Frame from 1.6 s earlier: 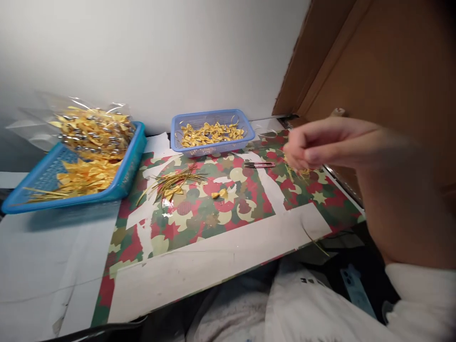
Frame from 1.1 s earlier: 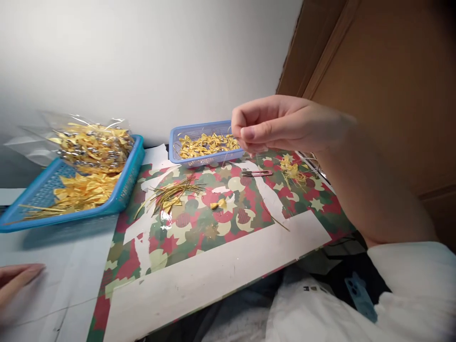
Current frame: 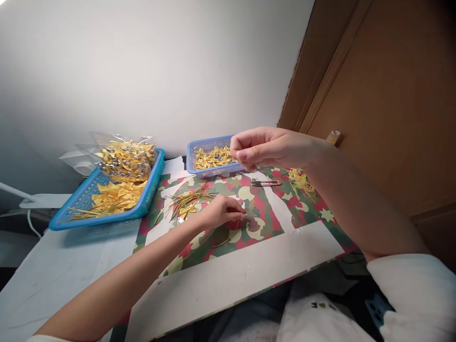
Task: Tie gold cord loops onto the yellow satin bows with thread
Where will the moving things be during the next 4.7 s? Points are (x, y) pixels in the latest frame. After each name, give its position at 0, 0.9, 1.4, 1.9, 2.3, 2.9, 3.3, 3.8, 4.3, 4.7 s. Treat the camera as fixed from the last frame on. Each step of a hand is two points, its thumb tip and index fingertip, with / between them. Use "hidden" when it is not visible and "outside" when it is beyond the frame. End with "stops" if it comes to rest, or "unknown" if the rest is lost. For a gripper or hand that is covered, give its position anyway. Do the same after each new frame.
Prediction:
thin yellow thread: hidden hidden (114, 295) (122, 287) (215, 237) (212, 242) (210, 245) (164, 263) (144, 271) (122, 279)
left hand: (246, 215)/(244, 216) (194, 200)/(213, 195) (199, 251)/(204, 237) (199, 253)/(207, 237) (195, 253)/(203, 241) (195, 251)/(201, 241) (194, 253)/(201, 240) (66, 311)/(40, 278) outside/(22, 315) (212, 254)/(211, 229)
right hand: (235, 158)/(251, 163) (243, 165)/(259, 168) (244, 172)/(257, 176) (255, 174)/(257, 179) (247, 217)/(250, 223) (229, 230)/(233, 232) (229, 226)/(235, 232) (235, 221)/(240, 228) unknown

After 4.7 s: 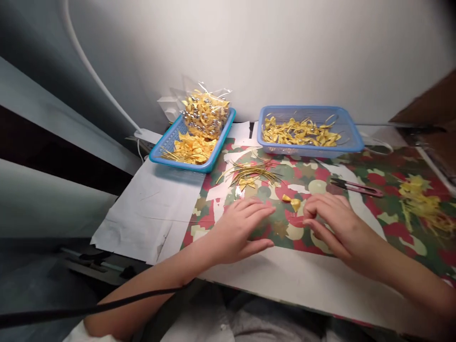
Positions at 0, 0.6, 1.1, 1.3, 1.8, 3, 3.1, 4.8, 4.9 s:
thin yellow thread: (192, 222) (259, 215) (222, 210) (216, 212) (218, 213) (181, 211) (182, 210) (257, 212) (268, 212)
left hand: (270, 240)/(275, 214) (232, 216)/(242, 220) (198, 213)/(199, 216) (190, 212)/(187, 218) (185, 212)/(180, 221) (166, 206)/(162, 223) (167, 206)/(162, 223) unknown
right hand: (307, 219)/(310, 226) (334, 205)/(337, 215) (332, 206)/(335, 214) (328, 206)/(330, 214) (334, 207)/(336, 215) (196, 228)/(197, 209) (189, 223)/(188, 212) (288, 218)/(299, 235) (290, 216)/(299, 234)

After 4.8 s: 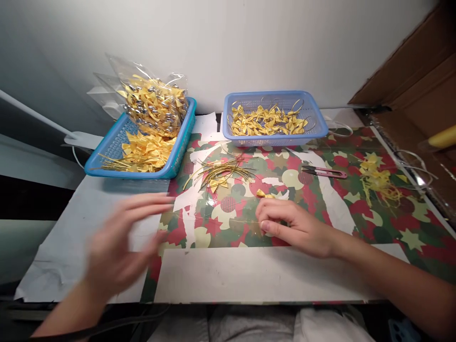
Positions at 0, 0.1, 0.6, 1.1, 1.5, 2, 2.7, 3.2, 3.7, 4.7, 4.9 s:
thin yellow thread: (228, 221) (240, 219) (251, 217) (251, 216) (248, 211) (247, 215) (255, 221) (257, 227) (255, 226) (241, 222) (242, 221)
right hand: (261, 222)/(274, 237) (263, 220)/(274, 238) (283, 201)/(292, 220) (282, 194)/(296, 212) (283, 195)/(296, 211) (273, 202)/(283, 224) (293, 210)/(296, 229) (267, 225)/(292, 233) (270, 220)/(296, 226) (357, 157)/(345, 180) (388, 154)/(357, 176)

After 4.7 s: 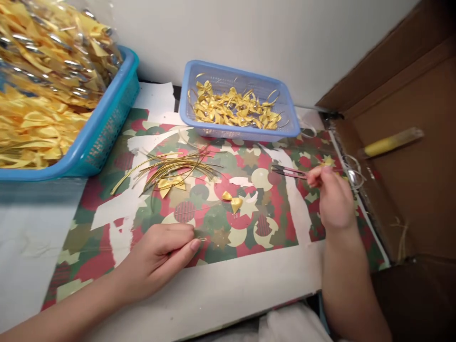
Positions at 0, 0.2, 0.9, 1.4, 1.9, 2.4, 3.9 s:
pink-handled thread snips: (291, 173) (291, 173) (291, 173) (291, 173) (291, 173) (291, 173) (227, 229)
right hand: (327, 164)/(312, 186) (351, 164)/(320, 181) (237, 247)/(235, 227) (224, 230)/(225, 240) (215, 240)/(209, 230) (223, 235)/(222, 243) (223, 233)/(234, 226)

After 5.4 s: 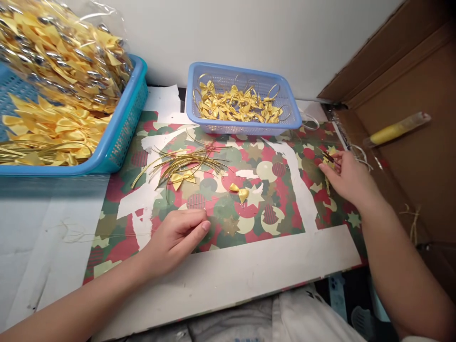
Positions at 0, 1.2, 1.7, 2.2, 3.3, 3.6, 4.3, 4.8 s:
pink-handled thread snips: (331, 160) (297, 165) stops
thin yellow thread: (128, 236) (210, 225) (211, 230) (223, 219) (251, 205) (254, 199) (250, 202) (249, 204)
left hand: (206, 219)/(187, 240) (210, 223)/(198, 244) (161, 244)/(175, 248) unknown
right hand: (321, 165)/(328, 159) (211, 226)/(214, 232) (251, 219)/(253, 229) (260, 209)/(255, 219) (267, 206)/(265, 216) (258, 199)/(250, 194) (255, 199)/(258, 215) (251, 203)/(248, 210)

